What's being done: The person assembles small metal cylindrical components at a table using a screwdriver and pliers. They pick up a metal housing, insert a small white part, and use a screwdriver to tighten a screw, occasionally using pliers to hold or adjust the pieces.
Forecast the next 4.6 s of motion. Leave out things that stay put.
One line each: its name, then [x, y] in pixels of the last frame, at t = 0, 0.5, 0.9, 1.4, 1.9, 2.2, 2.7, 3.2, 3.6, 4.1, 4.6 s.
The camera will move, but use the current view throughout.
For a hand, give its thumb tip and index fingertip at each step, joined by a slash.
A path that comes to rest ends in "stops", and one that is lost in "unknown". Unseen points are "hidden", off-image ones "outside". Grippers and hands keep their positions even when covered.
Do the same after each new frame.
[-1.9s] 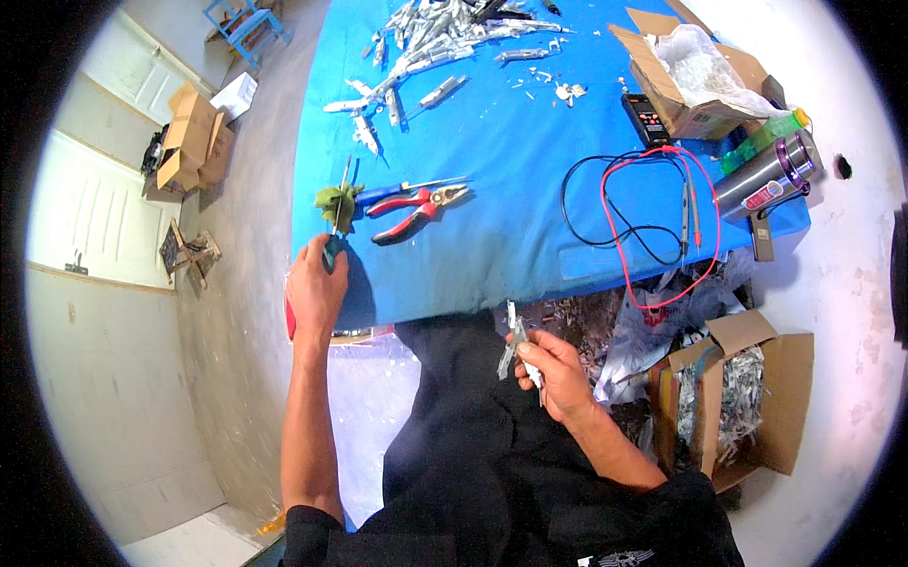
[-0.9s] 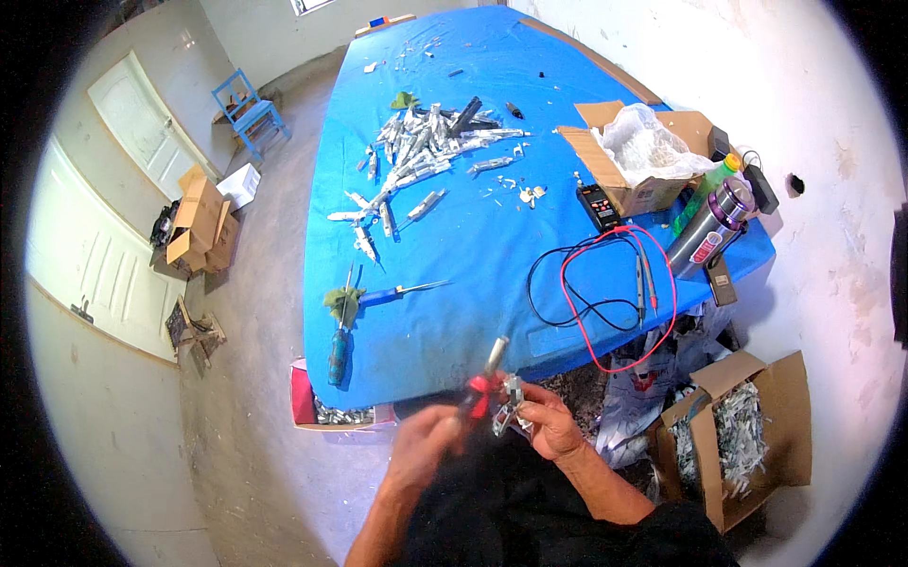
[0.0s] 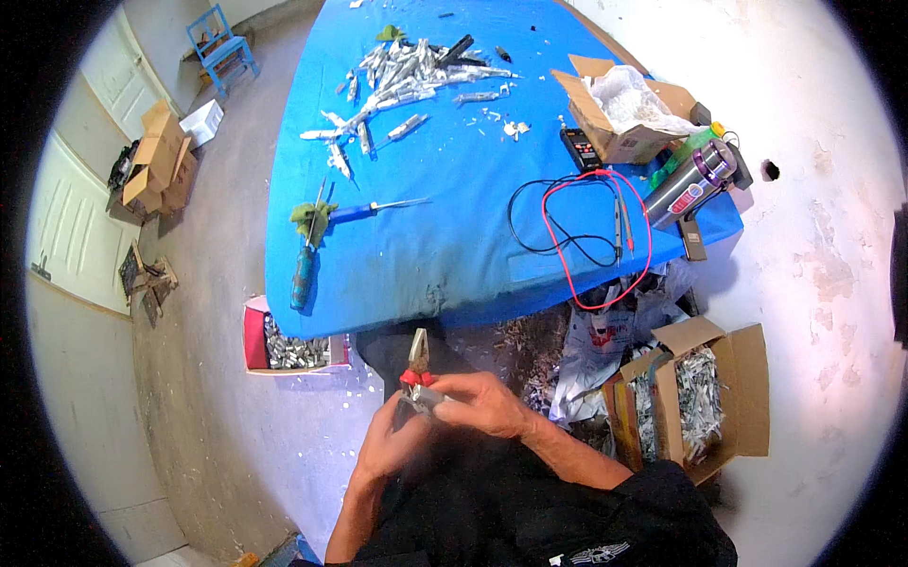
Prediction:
red and black pliers: [417, 374] [396, 388] [407, 398] [413, 397] [419, 393] [420, 391] [420, 386] [420, 386] [404, 390] [415, 384] [456, 387]
small metal cylinder: [428, 400] [449, 360] [457, 354] [455, 353] [453, 351] [448, 352] [444, 355] [449, 351] [467, 336] [475, 351] [587, 334]
gray plastic frame piece: [410, 401] [429, 357] [437, 348] [438, 346] [436, 341] [433, 340] [431, 341] [434, 344] [437, 360] [441, 351] [554, 330]
white plastic tip with metal shaft: [484, 368] [474, 377] [477, 370] [470, 370] [465, 372] [463, 374] [459, 379] [470, 369] [480, 368] [494, 367] [592, 352]
left hand: [427, 415]/[430, 401] [416, 420]/[408, 394] [425, 433]/[420, 403] [428, 434]/[425, 397] [419, 429]/[401, 386] [421, 426]/[401, 385] [421, 417]/[402, 384] [418, 416]/[403, 387] [400, 420]/[387, 393] [415, 410]/[403, 387] [446, 412]/[444, 386]
right hand: [437, 409]/[422, 398] [452, 379]/[455, 359] [458, 370]/[464, 353] [451, 373]/[458, 360] [450, 370]/[463, 352] [445, 374]/[460, 352] [442, 376]/[454, 356] [450, 367]/[457, 347] [474, 342]/[466, 351] [466, 369]/[475, 351] [577, 342]/[582, 333]

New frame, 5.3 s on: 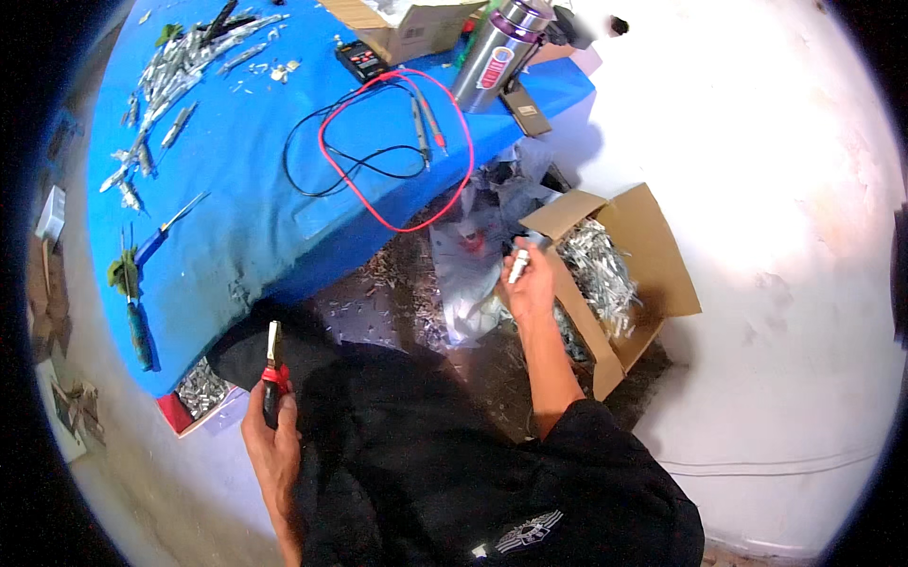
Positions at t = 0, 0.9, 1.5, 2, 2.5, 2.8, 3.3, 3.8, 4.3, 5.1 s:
red and black pliers: [272, 374] [284, 390] [278, 388] [233, 358] [176, 294] [168, 303] stops
small metal cylinder: [522, 255] [349, 294] [330, 310] [321, 310] [310, 315] [306, 322] [299, 342] [297, 345] [293, 345] [293, 357]
white plastic tip with metal shaft: [515, 272] [329, 330] [324, 341] hidden hidden hidden hidden [338, 377] hidden hidden
left hand: [289, 397]/[281, 379] [300, 418]/[282, 391] [295, 413]/[277, 386] [250, 385]/[227, 362] [188, 308]/[166, 299] [218, 326]/[193, 304] [279, 357]/[273, 342] [273, 365]/[265, 352] [280, 366]/[263, 346] [275, 369]/[266, 361]
right hand: [530, 246]/[518, 242] [350, 310]/[332, 282] [332, 331]/[312, 304] [326, 331]/[306, 308] [319, 336]/[297, 310] [314, 340]/[292, 320] [309, 359]/[288, 338] [306, 351]/[287, 349] [300, 358]/[284, 338] [305, 370]/[281, 345]

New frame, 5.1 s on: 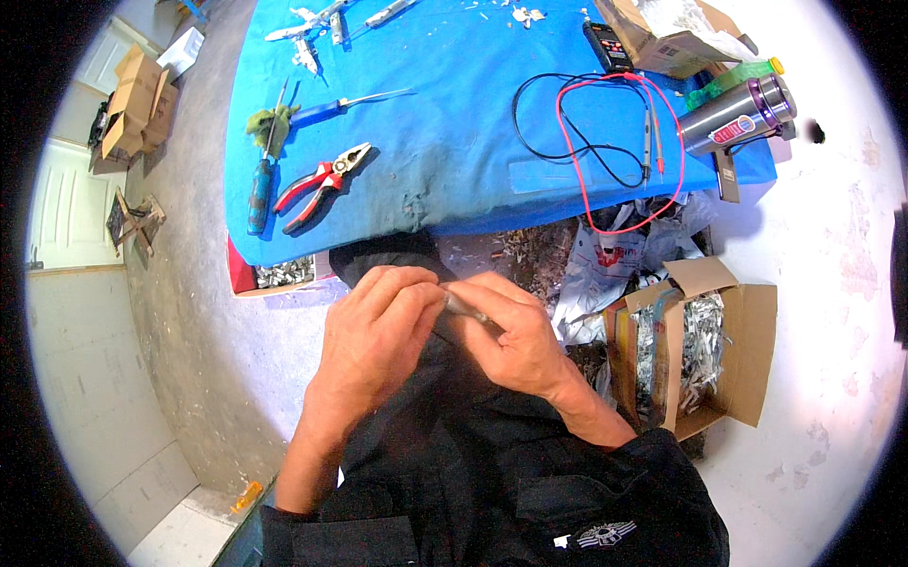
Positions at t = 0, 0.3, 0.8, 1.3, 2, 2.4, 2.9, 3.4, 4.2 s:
small metal cylinder: [460, 305] [458, 312] [445, 303] [484, 291] [495, 288] [491, 291] [488, 297] [478, 304] hidden
left hand: [434, 307]/[432, 296] [433, 317]/[434, 306] [424, 309]/[425, 300] [341, 270]/[341, 267] [448, 296]/[454, 283] [467, 299]/[471, 290] [474, 323]/[481, 309] [447, 307]/[446, 302] [434, 310]/[428, 310]
right hand: [460, 321]/[451, 286] [455, 324]/[448, 291] [450, 317]/[446, 286] [474, 300]/[481, 275] [482, 302]/[495, 269] [487, 307]/[491, 275] [483, 308]/[488, 277] [477, 311]/[477, 286] [462, 320]/[453, 300]

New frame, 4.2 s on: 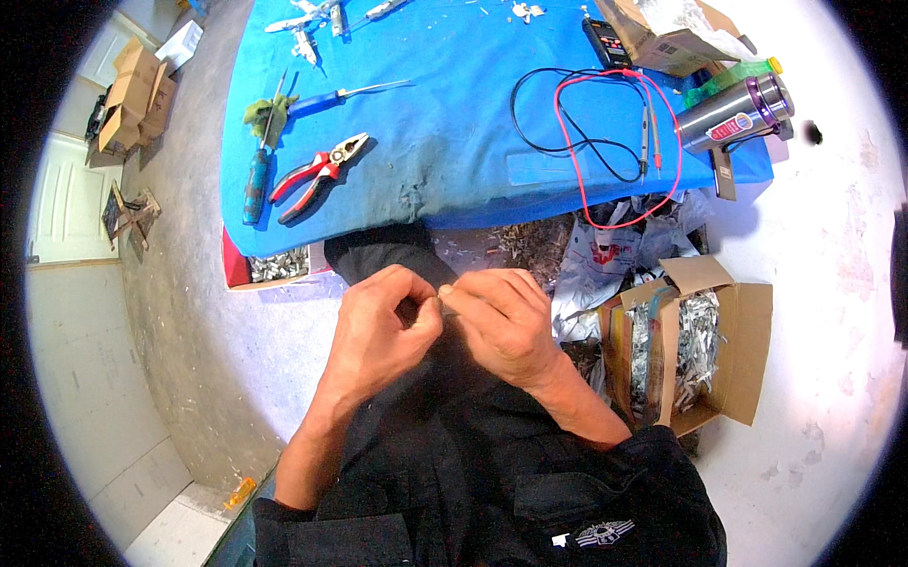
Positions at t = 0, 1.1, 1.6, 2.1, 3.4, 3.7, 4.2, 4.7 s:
small metal cylinder: hidden [507, 287] [499, 280] [472, 292] [451, 298] [465, 278] [443, 322] [438, 329]
white plastic tip with metal shaft: hidden hidden [498, 315] hidden [466, 341] [439, 310] [420, 327] [412, 335]
left hand: [430, 302]/[424, 301] [395, 291]/[394, 301] [440, 281]/[444, 274] [450, 291]/[462, 265] [422, 306]/[420, 283] [452, 335]/[434, 307] [411, 342]/[407, 320] [408, 347]/[387, 333]
right hand: [458, 312]/[449, 291] [490, 305]/[500, 270] [502, 290]/[485, 258] [478, 309]/[461, 286] [452, 298]/[434, 283] [461, 284]/[461, 263] [444, 337]/[432, 303] [432, 351]/[429, 322]

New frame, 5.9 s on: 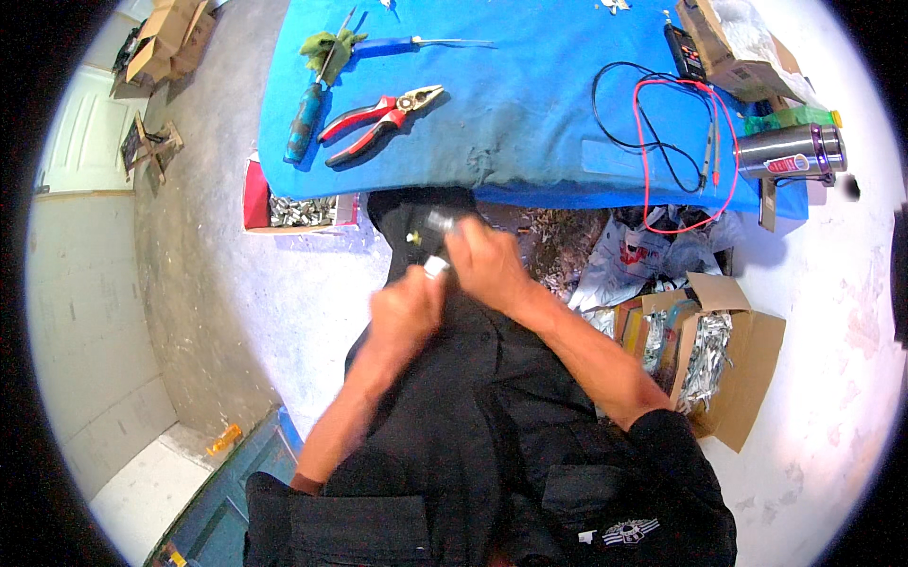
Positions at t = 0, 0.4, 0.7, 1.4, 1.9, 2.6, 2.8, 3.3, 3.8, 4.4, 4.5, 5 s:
small metal cylinder: [443, 223] [453, 248] [462, 248] [467, 249] [459, 264] [465, 267] [463, 263] [540, 173] [532, 200] [505, 246] [527, 255] [564, 203]
white plastic tip with metal shaft: [434, 266] [383, 265] [405, 239] [363, 263] [354, 270] [349, 275] [345, 273] [312, 261] [312, 264] [723, 355] hidden hidden
left hand: [440, 280]/[423, 292] [394, 272]/[386, 275] [412, 246]/[404, 234] [379, 266]/[378, 268] [369, 273]/[367, 267] [363, 279]/[362, 272] [358, 278]/[358, 270] [323, 265]/[323, 258] [318, 266]/[317, 262] [637, 364]/[676, 274] [618, 311]/[640, 227] [360, 217]/[358, 206]
right hand: [440, 256]/[457, 248] [444, 260]/[456, 240] [448, 257]/[463, 237] [454, 253]/[465, 234] [465, 263]/[461, 249] [472, 257]/[460, 250] [470, 253]/[462, 242] [522, 189]/[539, 162] [510, 216]/[527, 191] [509, 254]/[512, 235] [516, 247]/[522, 225] [552, 209]/[558, 193]

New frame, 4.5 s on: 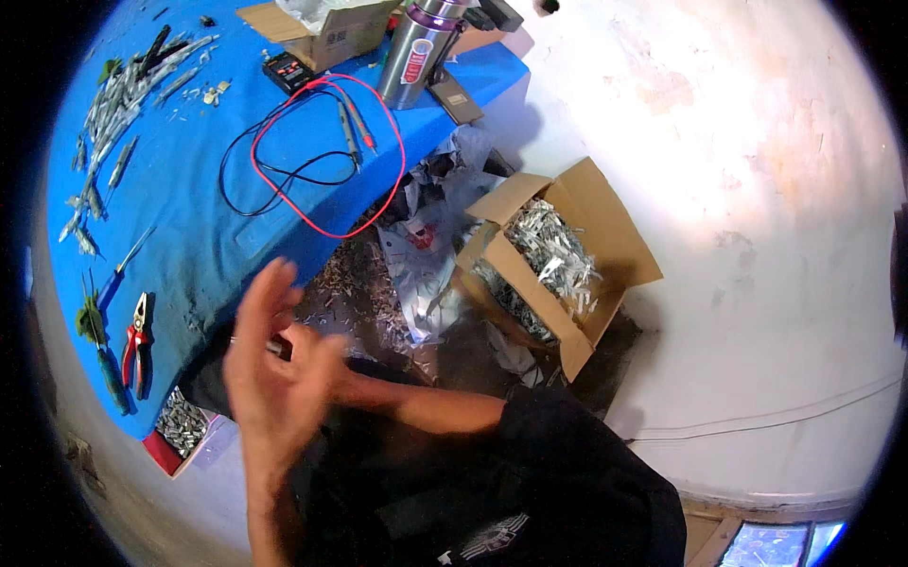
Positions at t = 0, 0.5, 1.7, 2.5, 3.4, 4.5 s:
red and black pliers: [138, 342] [138, 342] [138, 342] [138, 342] [150, 341] [196, 437]
small metal cylinder: [277, 347] [261, 292] [195, 273] [196, 271] [196, 267] [187, 266]
left hand: [319, 345]/[272, 278] [177, 414]/[173, 408] [162, 321]/[147, 308] [157, 379]/[145, 372] [166, 374]/[150, 370] [211, 450]/[206, 447]
right hand: [259, 352]/[255, 332] [254, 306]/[253, 289] [196, 280]/[187, 266] [199, 276]/[188, 262] [198, 273]/[188, 250] [118, 347]/[111, 352]

